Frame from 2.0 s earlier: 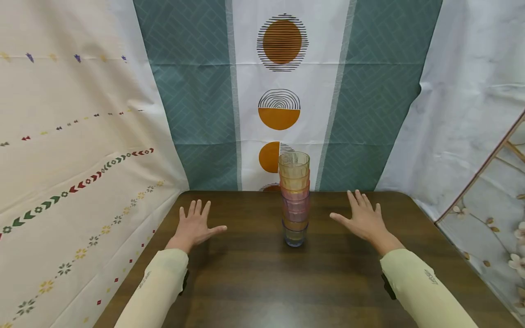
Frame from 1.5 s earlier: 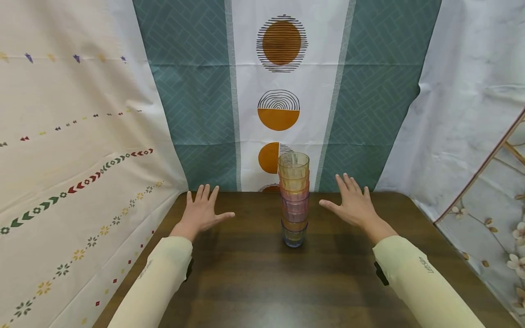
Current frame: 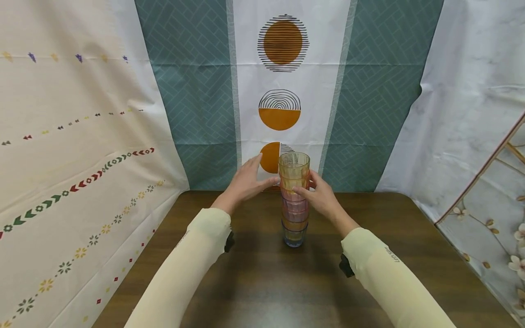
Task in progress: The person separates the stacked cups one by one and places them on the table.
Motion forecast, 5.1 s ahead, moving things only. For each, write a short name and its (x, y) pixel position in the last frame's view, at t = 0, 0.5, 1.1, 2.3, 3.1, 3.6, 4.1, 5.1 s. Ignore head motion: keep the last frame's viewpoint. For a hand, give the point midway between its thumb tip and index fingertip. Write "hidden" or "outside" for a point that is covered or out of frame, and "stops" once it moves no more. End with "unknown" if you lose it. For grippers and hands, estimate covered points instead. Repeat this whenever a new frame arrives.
yellow translucent cup: (294, 169) (294, 169) (295, 169) (233, 167) (240, 197) (243, 209) (244, 217) (245, 222)
left hand: (268, 165) (281, 160) (288, 161) (225, 158) (233, 190) (237, 202) (237, 210) (231, 204)
right hand: (295, 177) (295, 177) (296, 177) (297, 178) (296, 180) (297, 180) (297, 181) (294, 188)

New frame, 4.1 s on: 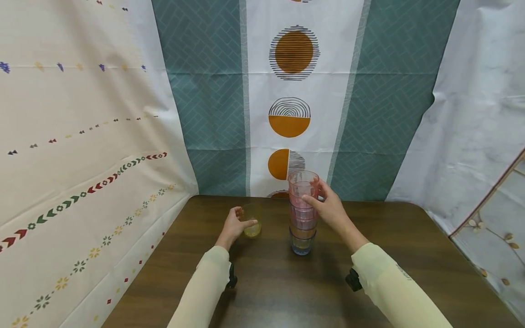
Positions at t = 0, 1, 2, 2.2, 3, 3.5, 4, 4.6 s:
pink translucent cup: (303, 186) (303, 186) (303, 186) (303, 186) (303, 186) (304, 187) (304, 187) (296, 170)
left hand: (245, 214) (240, 208) (261, 181) (268, 180) (292, 181) (296, 182) (297, 182) (285, 161)

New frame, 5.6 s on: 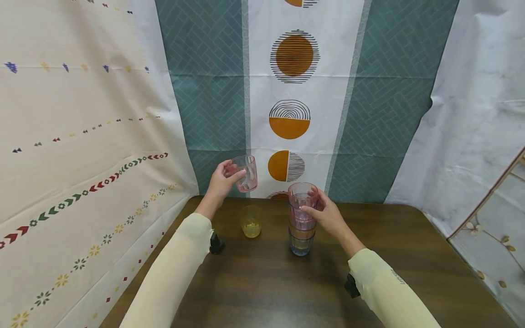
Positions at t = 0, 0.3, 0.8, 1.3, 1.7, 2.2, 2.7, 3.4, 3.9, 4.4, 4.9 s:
pink translucent cup: (244, 173) (237, 177) (227, 185) (220, 197) (219, 206) (222, 213) (224, 218) (225, 220) (221, 225) stops
left hand: (235, 165) (227, 170) (217, 178) (210, 191) (211, 201) (214, 210) (215, 215) (216, 217) (213, 204) (226, 184) (255, 182)

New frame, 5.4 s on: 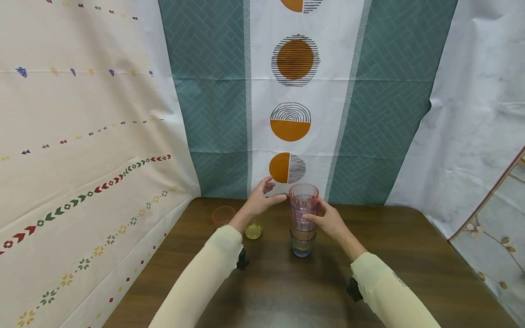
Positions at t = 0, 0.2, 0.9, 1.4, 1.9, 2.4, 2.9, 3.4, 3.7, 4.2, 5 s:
pink translucent cup: (304, 199) (304, 199) (304, 199) (304, 200) (302, 192) (287, 182) (261, 192) (250, 206) (248, 218) (246, 229) (248, 241)
left hand: (276, 186) (281, 187) (294, 193) (297, 195) (294, 185) (278, 174) (253, 184) (241, 200) (239, 211) (239, 224) (242, 236)

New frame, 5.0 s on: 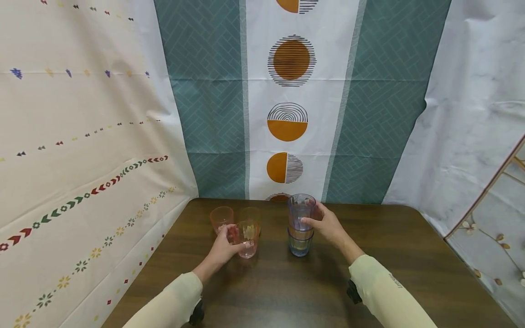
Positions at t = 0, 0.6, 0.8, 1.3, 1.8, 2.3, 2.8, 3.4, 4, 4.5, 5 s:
left hand: (240, 236) (240, 239) (240, 241) (238, 240) (236, 228) (242, 216) (257, 208) (280, 203) (293, 206) stops

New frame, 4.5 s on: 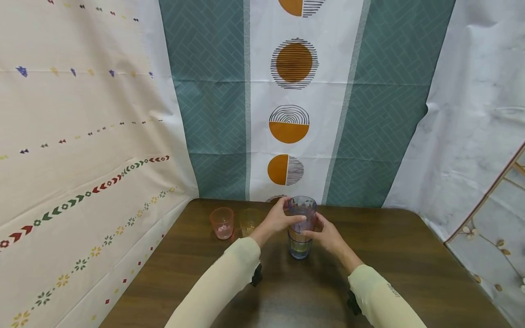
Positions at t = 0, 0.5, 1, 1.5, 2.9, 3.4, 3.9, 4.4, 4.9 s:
blue translucent cup: (302, 213) (302, 213) (302, 213) (302, 212) (258, 197) (238, 202) (223, 213) (216, 222) (213, 231)
left hand: (295, 207) (296, 207) (295, 204) (296, 202) (249, 188) (228, 195) (213, 205) (205, 216) (203, 226)

